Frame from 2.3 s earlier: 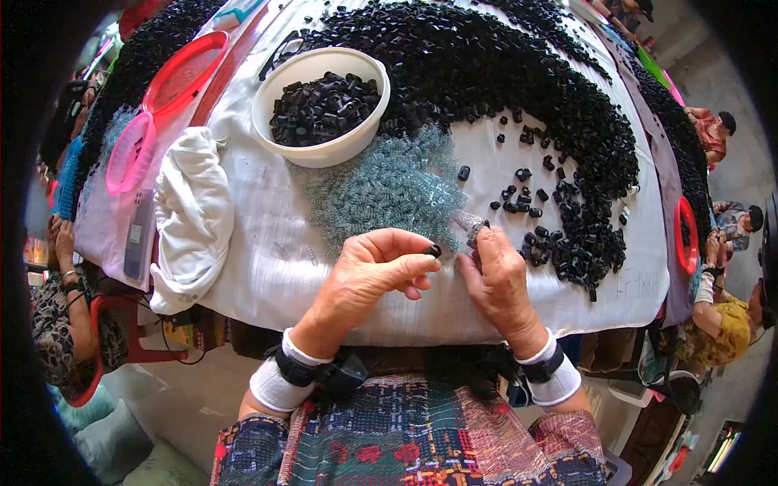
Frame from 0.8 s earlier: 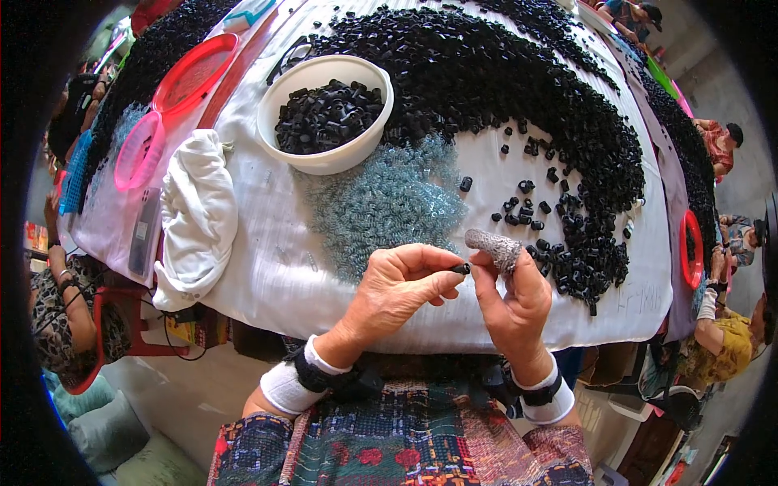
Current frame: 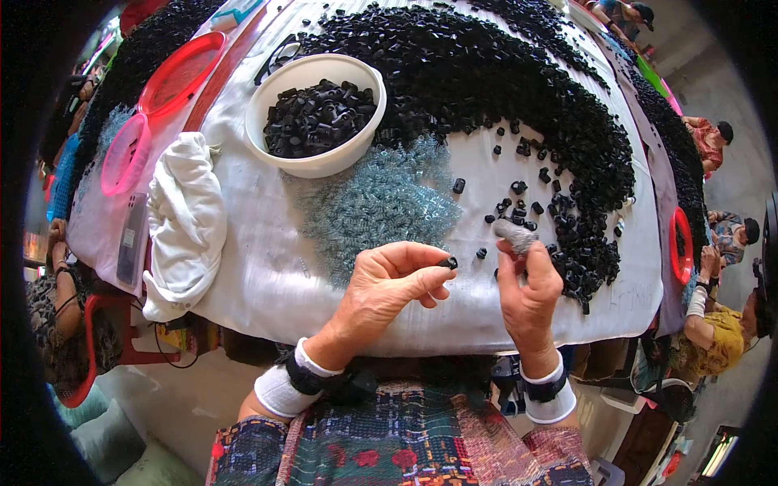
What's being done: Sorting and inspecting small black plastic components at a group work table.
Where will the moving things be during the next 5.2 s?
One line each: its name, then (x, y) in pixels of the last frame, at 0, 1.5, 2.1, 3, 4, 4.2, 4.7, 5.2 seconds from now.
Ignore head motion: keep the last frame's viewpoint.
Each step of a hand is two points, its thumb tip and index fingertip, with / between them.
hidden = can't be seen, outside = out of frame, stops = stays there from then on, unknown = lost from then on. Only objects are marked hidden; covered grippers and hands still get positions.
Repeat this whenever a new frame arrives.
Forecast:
small black plastic cap: (450, 262) (451, 267) (451, 268) (450, 279) (450, 281) (450, 280) (449, 281) hidden
small black plastic insert: (481, 253) (461, 260) (459, 268) hidden (451, 274) (451, 272) (454, 276) hidden
left hand: (442, 273)/(447, 261) (448, 278)/(449, 266) (451, 274)/(451, 270) (447, 278)/(448, 277) (445, 276)/(449, 274) (444, 273)/(447, 272) (447, 284)/(451, 294) (313, 110)/(341, 114)
right hand: (506, 257)/(507, 244) (467, 266)/(476, 251) (464, 283)/(465, 264) (441, 295)/(459, 275) (436, 286)/(451, 260) (439, 285)/(458, 258) (441, 298)/(453, 266) (507, 230)/(508, 209)

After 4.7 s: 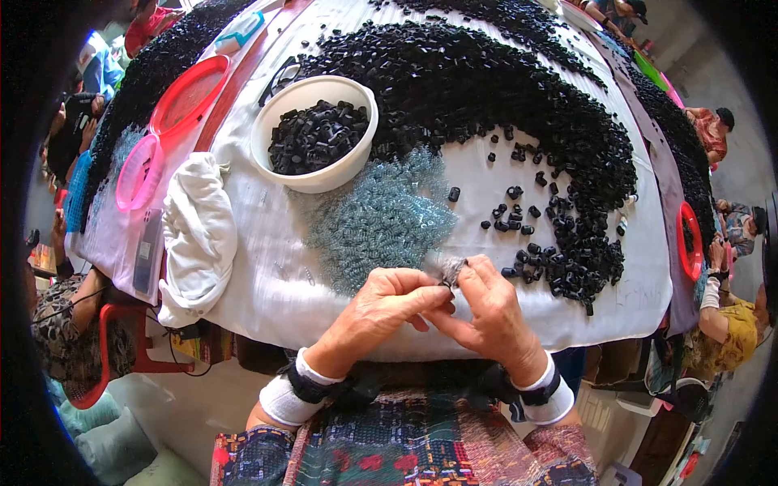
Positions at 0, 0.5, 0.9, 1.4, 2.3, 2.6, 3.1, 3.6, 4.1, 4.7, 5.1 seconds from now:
small black plastic cap: hidden hidden (475, 231) (412, 243) (423, 263) (426, 268) (432, 272) (450, 282) (452, 283) (447, 276) (438, 273)
left hand: (442, 290)/(449, 299) (309, 131)/(337, 133) (408, 212)/(417, 204) (400, 227)/(416, 226) (414, 268)/(422, 258) (421, 276)/(427, 264) (428, 279)/(430, 269) (449, 292)/(448, 276) (448, 292)/(453, 278) (444, 287)/(447, 271) (433, 284)/(438, 272)
right hand: (438, 304)/(448, 272) (505, 236)/(506, 215) (488, 242)/(495, 212) (455, 265)/(451, 241) (484, 271)/(489, 249) (493, 270)/(497, 251) (489, 273)/(496, 253) (468, 292)/(463, 264) (469, 287)/(470, 266) (482, 265)/(483, 244) (508, 228)/(507, 216)

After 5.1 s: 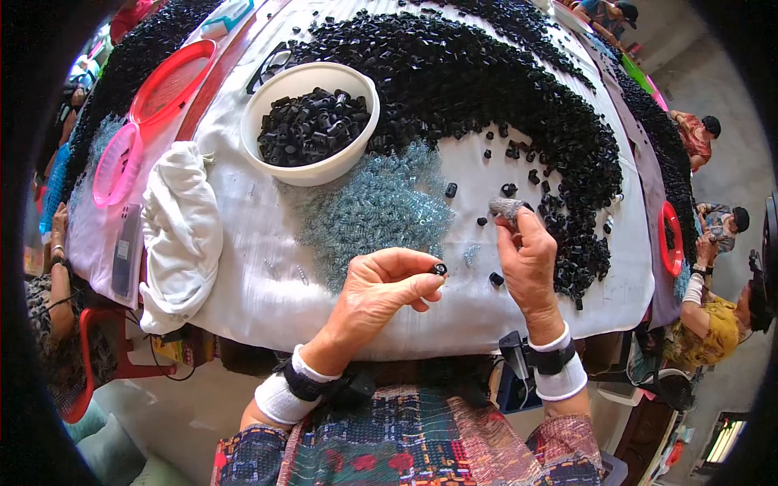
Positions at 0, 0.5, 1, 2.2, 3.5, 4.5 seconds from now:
small black plastic cap: (439, 270) (439, 271) (438, 273) (439, 275) (449, 289) (445, 291)
small black plastic insert: (481, 221) (481, 221) (485, 225) (449, 270) (453, 284) (452, 287)
right hand: (504, 224)/(504, 212) (493, 240)/(493, 225) (487, 232)/(489, 216) (455, 273)/(462, 252) (435, 296)/(452, 261) (431, 298)/(448, 279)

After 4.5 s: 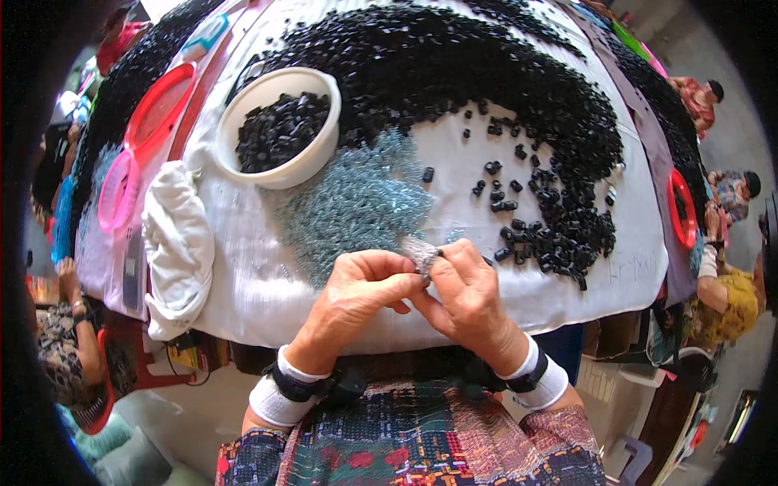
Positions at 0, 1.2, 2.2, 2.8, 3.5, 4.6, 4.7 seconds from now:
small black plastic cap: (487, 261) (487, 251) (392, 252) (402, 254) (429, 253) (443, 259) (443, 259)
left hand: (416, 275)/(419, 275) (269, 124)/(288, 119) (375, 258)/(388, 242) (388, 262)/(395, 248) (430, 263)/(427, 253) (440, 272)/(441, 254) (440, 272)/(441, 254)
right hand: (413, 287)/(426, 267) (484, 263)/(486, 241) (470, 225)/(475, 185) (471, 236)/(466, 215) (482, 245)/(475, 217) (469, 261)/(470, 229) (469, 261)/(469, 229)

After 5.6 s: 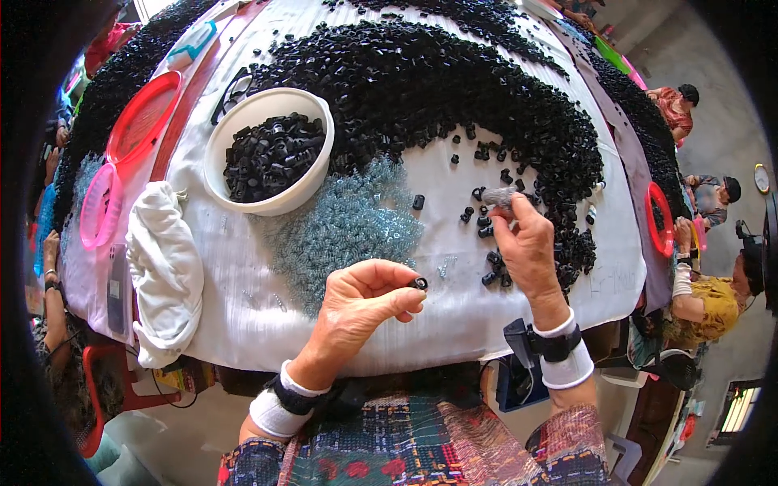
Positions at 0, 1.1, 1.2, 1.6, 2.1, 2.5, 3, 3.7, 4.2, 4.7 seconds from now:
small black plastic cap: (419, 284) (402, 280) (401, 281) (405, 279) (413, 274) (426, 278) (437, 286) (433, 286) (433, 286) (437, 300)
small black plastic insert: hidden (433, 246) (433, 246) (437, 240) (424, 271) (434, 274) (448, 278) (438, 283) (437, 282) (437, 296)
left hand: (417, 293)/(416, 281) (399, 291)/(397, 274) (398, 292)/(397, 275) (402, 291)/(401, 274) (418, 285)/(414, 267) (426, 290)/(422, 273) (435, 297)/(432, 282) (430, 292)/(429, 284) (428, 291)/(428, 288) (432, 302)/(431, 300)
right hand: (499, 215)/(498, 205) (455, 249)/(452, 237) (451, 254)/(447, 239) (447, 251)/(445, 234) (438, 284)/(440, 269) (440, 282)/(440, 257) (452, 282)/(456, 260) (448, 293)/(448, 274) (422, 312)/(442, 266) (425, 309)/(442, 290)

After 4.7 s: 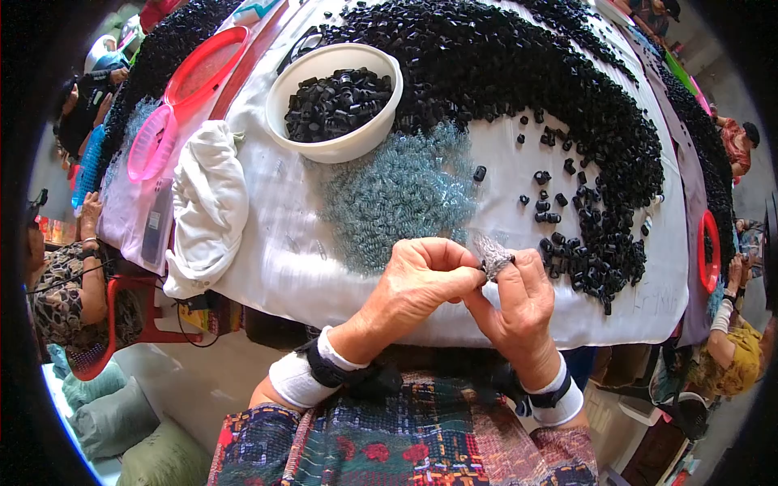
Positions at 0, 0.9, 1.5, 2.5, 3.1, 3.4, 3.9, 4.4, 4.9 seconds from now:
small black plastic cap: hidden hidden (540, 209) (446, 244) (459, 257) (470, 265) (467, 267) (464, 266) (458, 259)
left hand: (477, 275)/(477, 273) (476, 272)/(480, 280) (338, 87)/(369, 96) (436, 251)/(441, 238) (454, 268)/(457, 256) (468, 278)/(468, 260) (462, 278)/(465, 263) (459, 276)/(463, 260) (453, 269)/(457, 256)
right hand: (469, 282)/(490, 264) (475, 285)/(496, 259) (535, 216)/(553, 190) (514, 257)/(518, 236) (512, 258)/(518, 243) (494, 279)/(491, 254) (494, 270)/(502, 241) (484, 270)/(487, 246) (506, 256)/(512, 235)

